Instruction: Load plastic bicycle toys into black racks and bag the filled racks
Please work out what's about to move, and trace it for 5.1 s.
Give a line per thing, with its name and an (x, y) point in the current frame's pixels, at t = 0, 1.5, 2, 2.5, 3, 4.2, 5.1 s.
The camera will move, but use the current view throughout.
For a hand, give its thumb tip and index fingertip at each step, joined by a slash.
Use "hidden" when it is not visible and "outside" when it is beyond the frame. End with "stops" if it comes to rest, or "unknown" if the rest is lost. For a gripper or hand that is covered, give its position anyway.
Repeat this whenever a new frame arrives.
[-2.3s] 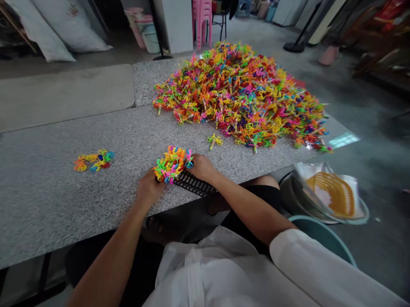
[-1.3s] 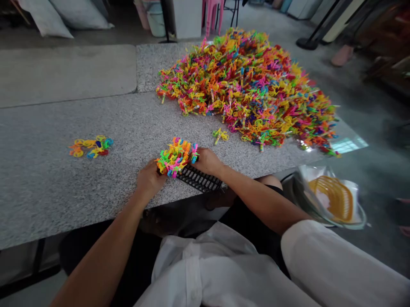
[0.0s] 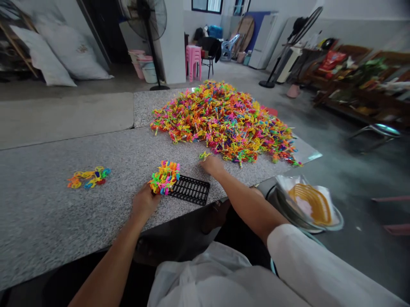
orange and yellow bicycle toy: hidden hidden hidden (216, 142) (197, 166) (182, 172) hidden

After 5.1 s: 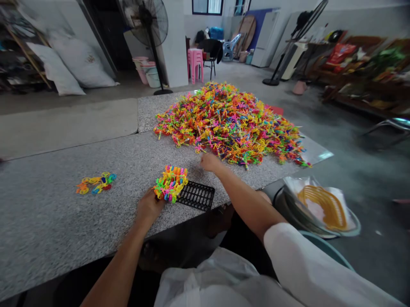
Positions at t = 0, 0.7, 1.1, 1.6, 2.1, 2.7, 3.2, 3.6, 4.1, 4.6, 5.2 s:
pink and orange bicycle toy: (199, 148) (200, 172) (189, 191) (185, 191) hidden hidden hidden hidden hidden hidden hidden
yellow and orange bicycle toy: hidden hidden hidden hidden (213, 148) (195, 172) (191, 176) (189, 178) (187, 178) hidden hidden
orange bicycle toy with dark blue wheels: hidden hidden hidden hidden hidden (201, 166) (201, 166) (201, 166) (201, 166) (210, 162) (188, 193)
right hand: (201, 165)/(200, 163) (192, 182)/(198, 186) (187, 198)/(188, 201) (185, 201)/(185, 198) (216, 155)/(218, 154) (192, 183)/(191, 185) (189, 182)/(189, 181) (189, 183)/(189, 180) (191, 182)/(191, 182) (209, 172)/(208, 174) (188, 199)/(188, 198)

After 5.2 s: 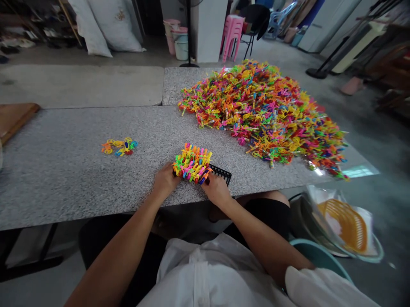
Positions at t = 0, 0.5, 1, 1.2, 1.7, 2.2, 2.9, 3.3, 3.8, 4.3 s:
orange bicycle toy with dark blue wheels: (205, 175) (202, 176) (209, 175) (215, 177) (199, 195) (216, 178) (203, 173) (201, 173) (209, 172) (202, 174)
left hand: (178, 174)/(180, 172) (178, 174)/(179, 173) (179, 174)/(179, 172) (179, 173)/(180, 171) (201, 198)/(202, 190) (181, 184)/(180, 179) (176, 173)/(177, 171) stops
right hand: (203, 181)/(203, 179) (200, 182)/(199, 180) (206, 181)/(208, 183) (211, 178)/(211, 181) (200, 197)/(203, 200) (208, 186)/(208, 188) (203, 178)/(202, 176) (203, 178)/(202, 177) (203, 177)/(204, 182) (202, 180)/(202, 178)

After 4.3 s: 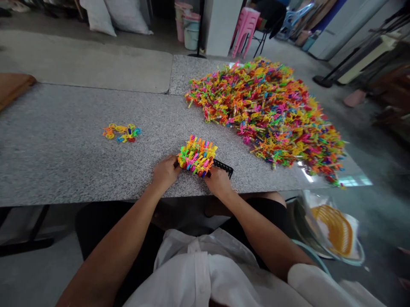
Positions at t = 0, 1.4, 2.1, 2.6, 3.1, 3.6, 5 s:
black slotted rack with toys: (204, 165) hidden (190, 161) stops
orange, red and blue bicycle toy: hidden (229, 158) (213, 148) (206, 148) (201, 150) hidden hidden
pink bicycle toy with red and blue wheels: hidden hidden hidden hidden hidden (261, 123) (244, 133)
right hand: (205, 174)/(204, 173) (239, 165)/(237, 162) (204, 156)/(204, 159) (203, 155)/(202, 157) (202, 156)/(202, 156) (242, 130)/(245, 133) (228, 138)/(233, 142)

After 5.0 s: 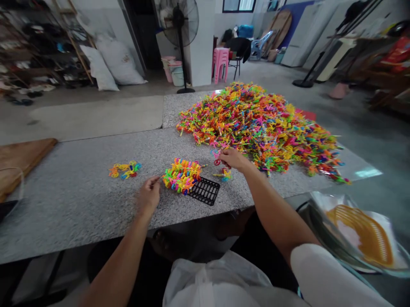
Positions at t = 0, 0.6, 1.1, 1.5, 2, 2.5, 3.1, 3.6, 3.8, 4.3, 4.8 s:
pink bicycle toy with red and blue wheels: (219, 157) (74, 223) stops
yellow and teal bicycle toy: (225, 175) (223, 171) (222, 169) (218, 169) (215, 176) (204, 187) (209, 188) (206, 190) (205, 190) (198, 190) hidden
left hand: (159, 181)/(160, 178) (168, 187)/(168, 182) (161, 193)/(162, 186) (171, 186)/(173, 181) (172, 189)/(174, 183) (173, 191)/(176, 186) (174, 192)/(176, 186) (175, 192)/(177, 186) (175, 192)/(177, 186) (173, 191)/(175, 186) (169, 188)/(171, 182)
right hand: (218, 158)/(222, 161) (214, 169)/(216, 171) (229, 178)/(230, 175) (224, 176)/(225, 175) (205, 185)/(206, 188) (200, 192)/(201, 193) (203, 193)/(202, 194) (200, 195)/(201, 195) (202, 197)/(201, 196) (200, 197)/(199, 198) (234, 164)/(231, 159)

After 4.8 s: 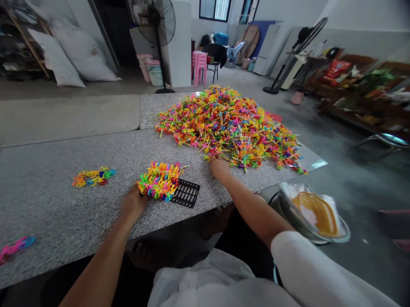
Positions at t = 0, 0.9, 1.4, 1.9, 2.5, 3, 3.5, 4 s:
pink and red bicycle toy: (213, 154) (206, 160) (214, 157) (188, 171) (178, 174) hidden hidden hidden
yellow bicycle toy with green wheel: hidden hidden hidden (209, 160) (209, 160) (211, 160) (209, 163) (195, 180)
right hand: (214, 163)/(211, 159) (212, 165)/(212, 164) (208, 165)/(212, 167) (183, 182)/(183, 185) (178, 184)/(178, 183) (202, 169)/(200, 168) (218, 168)/(216, 167) (187, 192)/(190, 194)

